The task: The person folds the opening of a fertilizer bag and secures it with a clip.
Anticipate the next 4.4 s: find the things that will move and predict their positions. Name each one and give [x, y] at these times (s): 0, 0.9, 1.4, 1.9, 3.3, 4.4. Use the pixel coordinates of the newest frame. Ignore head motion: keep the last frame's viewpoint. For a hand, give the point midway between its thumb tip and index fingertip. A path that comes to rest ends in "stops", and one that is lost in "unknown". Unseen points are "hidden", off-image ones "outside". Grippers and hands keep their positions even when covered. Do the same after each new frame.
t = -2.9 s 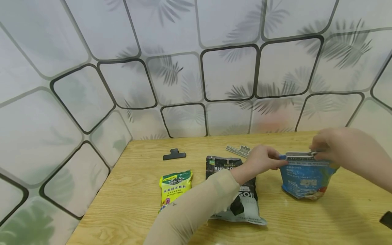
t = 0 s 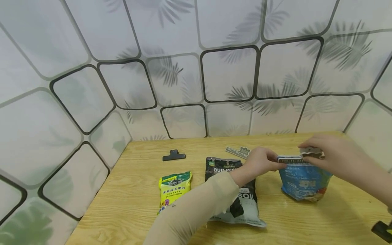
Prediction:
right hand: [301, 156] [312, 157] [319, 158] [324, 161] [329, 163] [328, 163]

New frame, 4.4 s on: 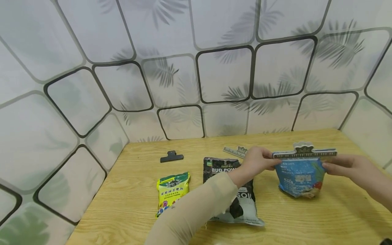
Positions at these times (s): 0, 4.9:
blue fertilizer bag: [301, 176] [308, 188]
silver piano-key clip: [304, 152] [297, 164]
left hand: [278, 165] [285, 180]

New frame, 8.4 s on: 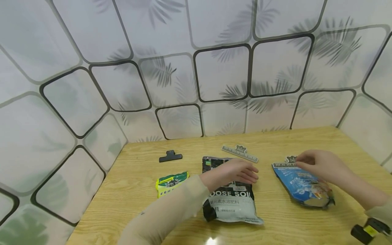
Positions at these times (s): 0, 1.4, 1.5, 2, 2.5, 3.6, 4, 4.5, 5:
left hand: [256, 169] [229, 164] [227, 164] [216, 168] [207, 170] [200, 172] stops
right hand: [295, 164] [269, 165] [268, 165] [265, 170] [261, 173] [256, 179] [256, 180] [255, 176] [253, 174]

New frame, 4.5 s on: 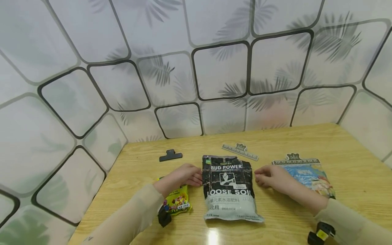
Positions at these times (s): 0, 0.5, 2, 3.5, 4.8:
left hand: [202, 172] [202, 171] [204, 171] [204, 168] [203, 159]
right hand: [255, 174] [253, 172] [252, 173] [249, 170] [249, 158]

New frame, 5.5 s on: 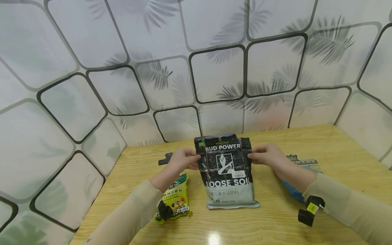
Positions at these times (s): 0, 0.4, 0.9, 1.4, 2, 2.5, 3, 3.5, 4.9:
left hand: [200, 157] [199, 155] [198, 151] [197, 149] [195, 151] [197, 154] [197, 152] stops
right hand: [249, 154] [248, 152] [246, 149] [246, 145] [245, 147] [245, 147] [246, 145] [246, 143] [246, 146]

